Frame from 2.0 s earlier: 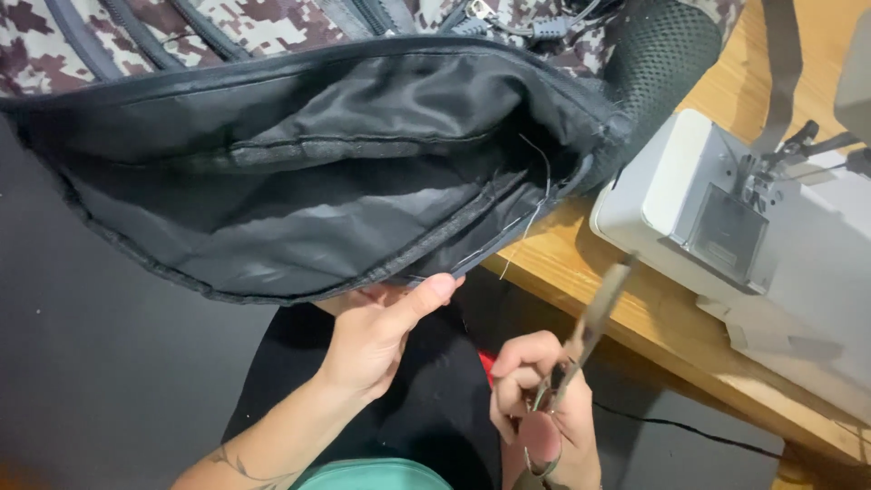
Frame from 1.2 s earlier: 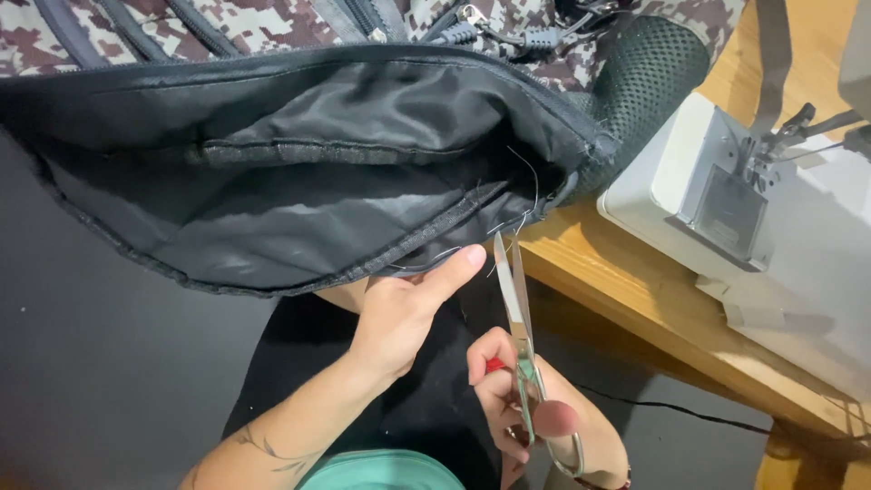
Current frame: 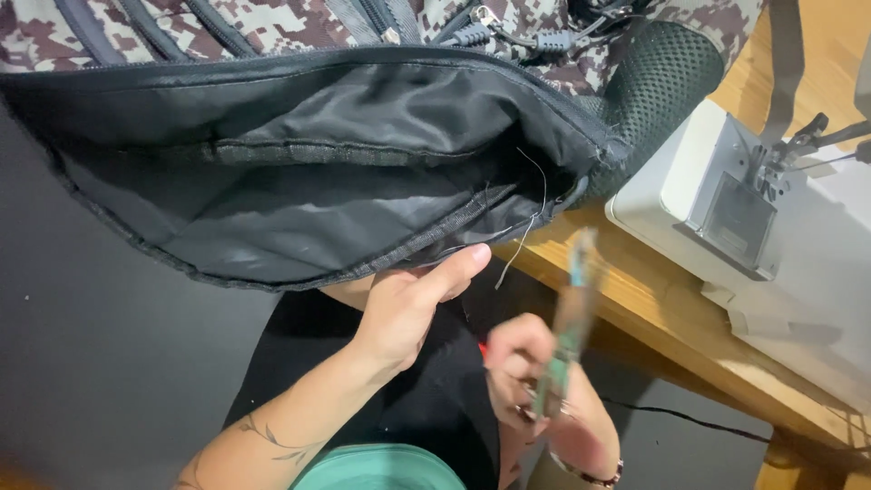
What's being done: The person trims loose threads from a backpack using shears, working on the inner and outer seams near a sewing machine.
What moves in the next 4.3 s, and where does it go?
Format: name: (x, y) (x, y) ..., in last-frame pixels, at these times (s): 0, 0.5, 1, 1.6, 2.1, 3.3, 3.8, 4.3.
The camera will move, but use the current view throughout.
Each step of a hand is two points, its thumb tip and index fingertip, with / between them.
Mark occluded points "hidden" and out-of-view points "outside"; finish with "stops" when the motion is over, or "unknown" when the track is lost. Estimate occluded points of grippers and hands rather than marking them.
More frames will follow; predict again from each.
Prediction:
metal shears: (565, 347) (607, 377) (561, 359) (527, 333) (533, 323) (531, 332) (531, 313) (531, 300)
left hand: (483, 255)/(482, 252) (517, 349)/(518, 338) (506, 214)/(504, 228) (491, 202)/(496, 223) (493, 195)/(496, 216) (475, 181)/(504, 193) (480, 198)/(503, 210) (469, 201)/(509, 209)
right hand: (588, 437)/(492, 359) (599, 420)/(538, 392) (520, 403)/(492, 357) (560, 378)/(486, 354) (568, 378)/(509, 359) (563, 393)/(491, 361) (532, 369)/(494, 348) (548, 360)/(493, 338)

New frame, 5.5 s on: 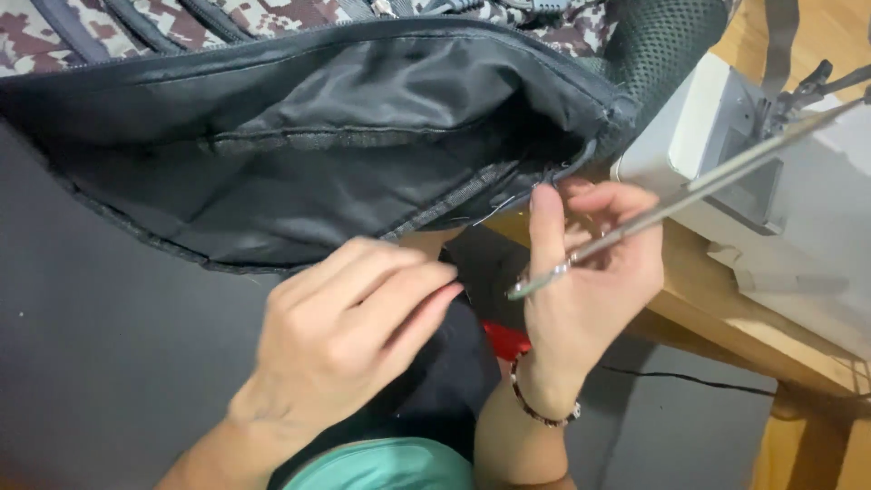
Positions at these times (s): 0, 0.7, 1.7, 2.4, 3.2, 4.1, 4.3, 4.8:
camouflage backpack: (361, 109) (381, 96) (378, 92) (370, 94) (374, 99) (366, 92) (368, 94) (367, 100)
metal shears: (660, 214) (673, 214) (550, 321) (566, 294) (591, 298) (646, 307) (649, 296) (655, 281)
left hand: (454, 281)/(446, 275) (527, 185)/(530, 172) (524, 176)/(523, 170) (506, 157)/(515, 168) (508, 150)/(513, 174) (503, 161)/(509, 174) stops
right hand: (544, 186)/(576, 207) (548, 197)/(599, 231) (583, 377)/(526, 355) (601, 352)/(546, 350) (579, 304)/(577, 344) (606, 322)/(712, 334) (620, 322)/(725, 334) (639, 305)/(735, 309)

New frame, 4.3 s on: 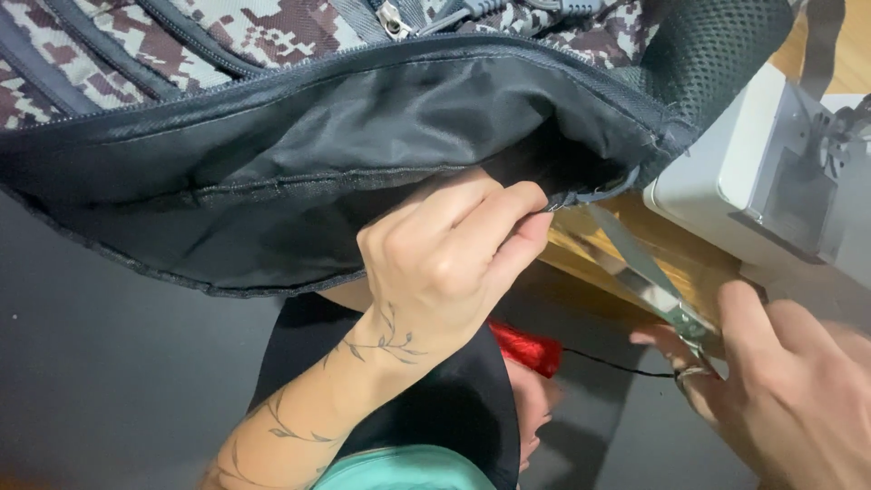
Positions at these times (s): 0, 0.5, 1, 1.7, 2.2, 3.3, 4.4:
camouflage backpack: (374, 116) (372, 124) (372, 121) (371, 117) (379, 121) (395, 118) (393, 83)
metal shears: (674, 313) (680, 298) (681, 299) (632, 285) (628, 281) (711, 350) (566, 295)
left hand: (529, 188)/(535, 207) (523, 185)/(534, 209) (529, 188)/(533, 208) (533, 191)/(531, 204) (533, 193)/(533, 202) (511, 209)/(541, 204) (543, 181)/(540, 178)
right hand: (641, 340)/(756, 358) (662, 322)/(768, 331) (663, 324)/(768, 308) (584, 315)/(675, 278) (579, 299)/(686, 314) (614, 381)/(574, 360) (484, 317)/(542, 340)

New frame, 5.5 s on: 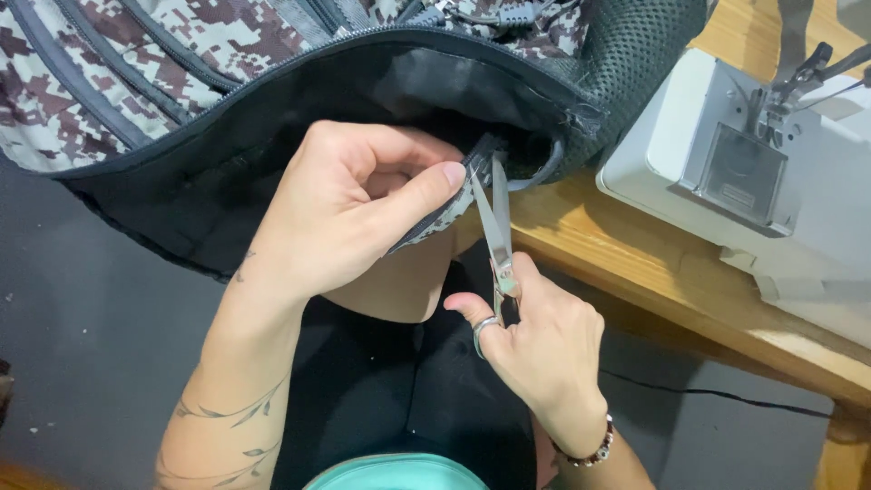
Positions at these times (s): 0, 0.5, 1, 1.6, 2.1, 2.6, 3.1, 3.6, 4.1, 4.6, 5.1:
camouflage backpack: (327, 95) (331, 96) (298, 81) (311, 81) (371, 140) (319, 134) (328, 116) (290, 141) (306, 157) (310, 160) (307, 168)
metal shears: (502, 265) (563, 300) (554, 193) (720, 266) (710, 362) (597, 309) (560, 303) (496, 367) (474, 367) (467, 371) (467, 362)
left hand: (460, 173)/(472, 180) (456, 173)/(469, 174) (458, 185)/(474, 186) (461, 190)/(473, 195) (483, 263)/(503, 244) (428, 323)/(432, 323) (380, 279)/(381, 256) (346, 324)/(374, 330) (398, 326)/(394, 329) (403, 326)/(400, 327) (406, 323)/(398, 331)
right hand: (452, 298)/(502, 274) (486, 305)/(501, 315) (489, 179)/(488, 201) (614, 246)/(615, 258) (661, 359)/(674, 343) (525, 302)/(542, 306) (485, 302)/(509, 330) (415, 409)/(482, 386) (415, 390)/(489, 417) (408, 378)/(481, 418) (402, 372)/(466, 394)

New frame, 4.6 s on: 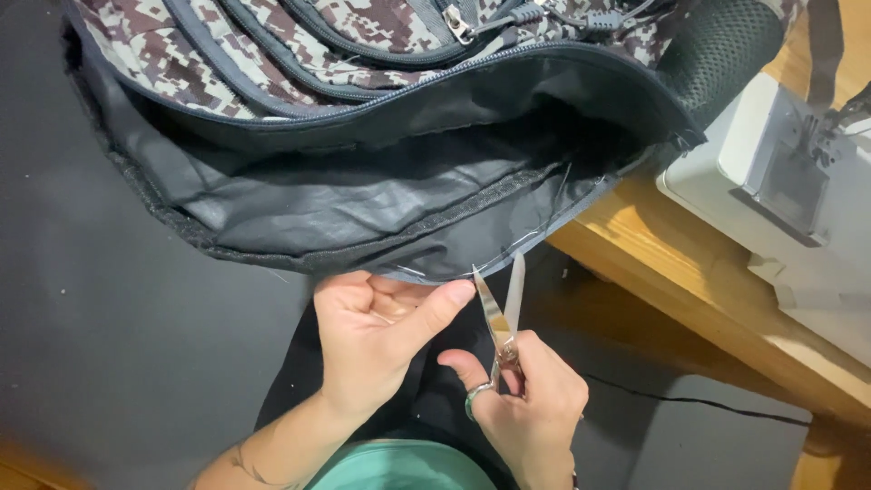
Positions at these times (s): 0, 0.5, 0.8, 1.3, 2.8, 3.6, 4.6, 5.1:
camouflage backpack: (408, 109) (406, 115) (410, 112) (410, 116) (426, 111) outside outside (356, 8)
metal shears: (504, 347) (505, 338) (512, 332) (501, 334) (582, 372) (587, 140) (351, 328) (353, 307)
left hand: (465, 289)/(459, 290) (469, 286)/(460, 292) (473, 288)/(456, 295) (467, 279)/(453, 297) (447, 277)/(451, 219) (287, 278)/(282, 290) (255, 180)/(290, 177) (275, 182)/(306, 171)
right hand: (442, 351)/(517, 392) (439, 343)/(502, 369) (469, 326)/(505, 333) (453, 345)/(504, 324) (547, 380)/(546, 367) (555, 157)/(548, 172) (317, 349)/(324, 342) (329, 307)/(336, 328)

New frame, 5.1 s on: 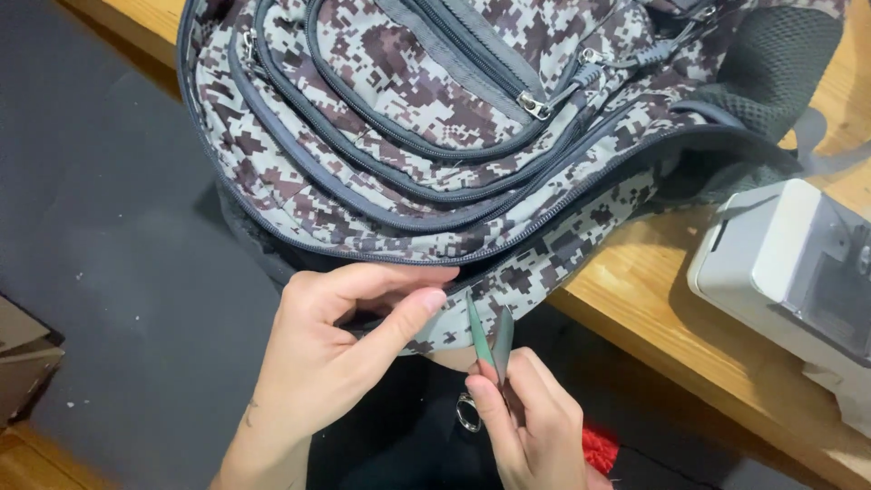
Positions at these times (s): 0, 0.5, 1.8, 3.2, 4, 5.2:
camouflage backpack: (470, 143) (452, 152) (446, 173) (415, 182) (414, 188) (414, 194)
metal shears: (493, 370) (495, 368) (503, 360) (437, 397) (429, 395) (437, 403)
left hand: (438, 295)/(454, 276) (443, 292)/(452, 278) (439, 292)/(427, 294) (341, 333)/(367, 307) (344, 330)/(367, 307) (371, 343)/(371, 339)
right hand: (474, 376)/(482, 392) (478, 370)/(469, 369) (492, 370)/(473, 348) (414, 416)/(421, 402) (406, 416)/(414, 397) (415, 420)/(422, 396)

